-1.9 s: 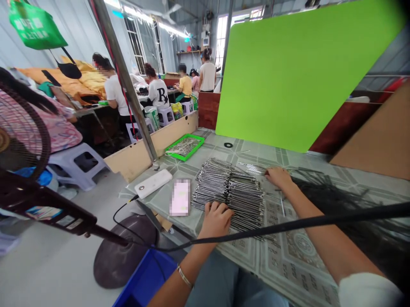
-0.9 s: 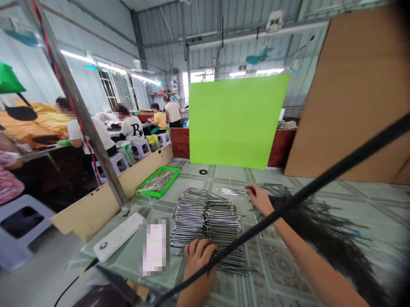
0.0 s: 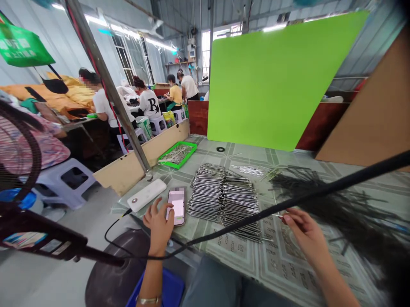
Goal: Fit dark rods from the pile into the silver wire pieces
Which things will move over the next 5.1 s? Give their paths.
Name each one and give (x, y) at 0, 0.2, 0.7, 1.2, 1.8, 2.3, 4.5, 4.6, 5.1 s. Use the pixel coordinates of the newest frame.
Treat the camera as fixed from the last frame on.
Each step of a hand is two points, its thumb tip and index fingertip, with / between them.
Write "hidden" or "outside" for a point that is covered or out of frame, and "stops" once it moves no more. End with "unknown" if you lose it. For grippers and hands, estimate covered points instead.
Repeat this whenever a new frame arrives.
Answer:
silver wire piece: (274, 214) (269, 217) (266, 219) (264, 217) (265, 224) (266, 230) (229, 239) (229, 239) (224, 234)
left hand: (170, 210)/(172, 207) (170, 210)/(173, 206) (172, 213)/(173, 203) (168, 211)/(171, 209) (166, 212)/(170, 212) (198, 225)/(200, 220) (236, 244)/(235, 247) (236, 244)/(235, 247) (228, 238)/(229, 243)
right hand: (283, 217)/(285, 212) (282, 219)/(283, 213) (281, 221)/(283, 215) (279, 220)/(282, 214) (279, 219)/(283, 213) (272, 228)/(275, 218) (312, 199)/(312, 197) (310, 201)/(304, 198) (284, 194)/(279, 190)

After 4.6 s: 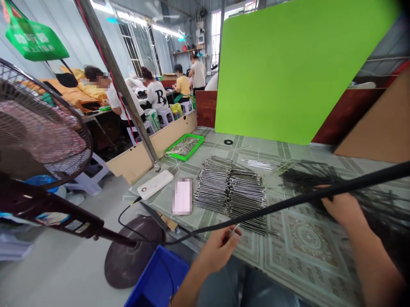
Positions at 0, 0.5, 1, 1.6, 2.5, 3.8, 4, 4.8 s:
silver wire piece: (234, 229) (229, 225) (210, 219) (215, 221) (222, 222) hidden hidden hidden
thin dark rod: hidden (306, 190) (240, 232) (239, 233) (241, 234) hidden hidden hidden
left hand: (242, 235)/(241, 237) (233, 229)/(234, 233) (202, 210)/(203, 216) (207, 215)/(206, 218) (215, 218)/(217, 223) (174, 212)/(174, 210) (175, 211)/(175, 209) (172, 213)/(174, 210)
right hand: (324, 197)/(318, 193) (295, 188)/(291, 184) (234, 235)/(229, 232) (233, 237)/(229, 236) (235, 237)/(231, 237) (236, 189)/(234, 189) (239, 191)/(236, 191) (318, 194)/(322, 191)

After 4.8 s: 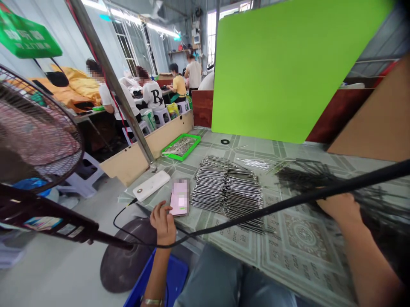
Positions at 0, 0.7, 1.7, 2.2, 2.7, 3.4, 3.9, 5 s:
silver wire piece: hidden hidden (290, 198) (261, 226) (223, 236) (226, 239) hidden hidden
thin dark rod: hidden hidden hidden (287, 258) (249, 269) (243, 273) hidden hidden
left hand: (169, 215)/(171, 211) (177, 220)/(176, 204) (221, 234)/(223, 222) (258, 246)/(274, 240) (199, 225)/(214, 224) (202, 250)/(222, 235) (234, 287)/(241, 285) (199, 233)/(207, 237)
right hand: (313, 192)/(317, 189) (313, 190)/(313, 189) (285, 200)/(290, 202) (272, 246)/(267, 249) (239, 262)/(232, 266) (234, 263)/(228, 266) (244, 265)/(237, 267) (246, 190)/(244, 188)

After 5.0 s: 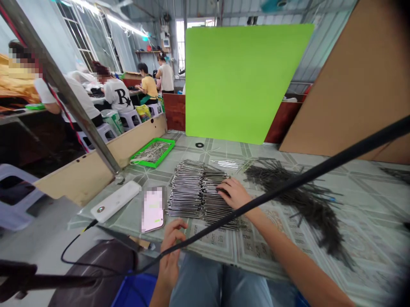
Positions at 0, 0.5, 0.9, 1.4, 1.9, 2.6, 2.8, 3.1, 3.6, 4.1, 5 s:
silver wire piece: hidden hidden hidden (210, 225) (209, 234) (201, 234) (203, 232) (202, 234) (208, 237) (211, 235) (218, 239)
thin dark rod: hidden hidden hidden hidden hidden hidden hidden (274, 221) (274, 221) (256, 230) (245, 247)
left hand: (175, 245)/(185, 247) (179, 237)/(183, 241) (174, 232)/(177, 236) (213, 229)/(215, 232) (212, 238)/(209, 244) (201, 237)/(206, 238) (202, 237)/(207, 237) (202, 236)/(205, 237) (212, 239)/(212, 240) (210, 237)/(213, 240) (212, 242)/(216, 244)
right hand: (221, 191)/(219, 188) (234, 167)/(234, 166) unknown

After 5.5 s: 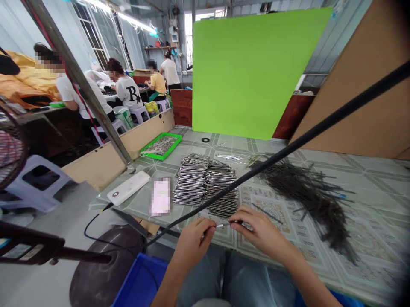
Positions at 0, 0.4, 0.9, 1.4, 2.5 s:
thin dark rod: (239, 223) (238, 227) (232, 233) hidden hidden
left hand: (213, 228)/(216, 230) (213, 229)/(217, 232) (221, 225)/(223, 213) (231, 289)/(240, 250) (182, 223)/(187, 220)
right hand: (232, 224)/(229, 223) (231, 229)/(228, 227) (223, 235)/(220, 235) unknown

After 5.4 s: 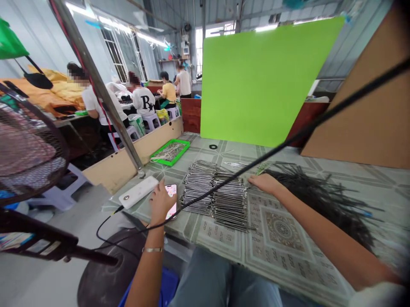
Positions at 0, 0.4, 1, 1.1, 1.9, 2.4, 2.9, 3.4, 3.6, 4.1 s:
thin dark rod: hidden hidden (252, 178) (246, 183) (230, 212) (232, 214) (232, 214) (231, 216) (232, 213) hidden
silver wire piece: hidden hidden (245, 175) (238, 180) (203, 206) (199, 206) (201, 206) hidden hidden hidden
left hand: (174, 194)/(164, 182) (180, 190)/(166, 177) (206, 193)/(204, 184) (224, 201)/(221, 186) (200, 195)/(201, 208) (197, 195)/(200, 209) (197, 196)/(201, 210) (218, 203)/(221, 194) (221, 209)/(214, 188) (201, 206)/(200, 197)
right hand: (257, 181)/(252, 183) (256, 181)/(251, 182) (246, 177)/(244, 177) (238, 184)/(237, 183) (223, 213)/(218, 214) (223, 213)/(217, 214) (222, 214)/(217, 215) (220, 215)/(216, 216) (222, 213)/(217, 213) (228, 186)/(223, 181)

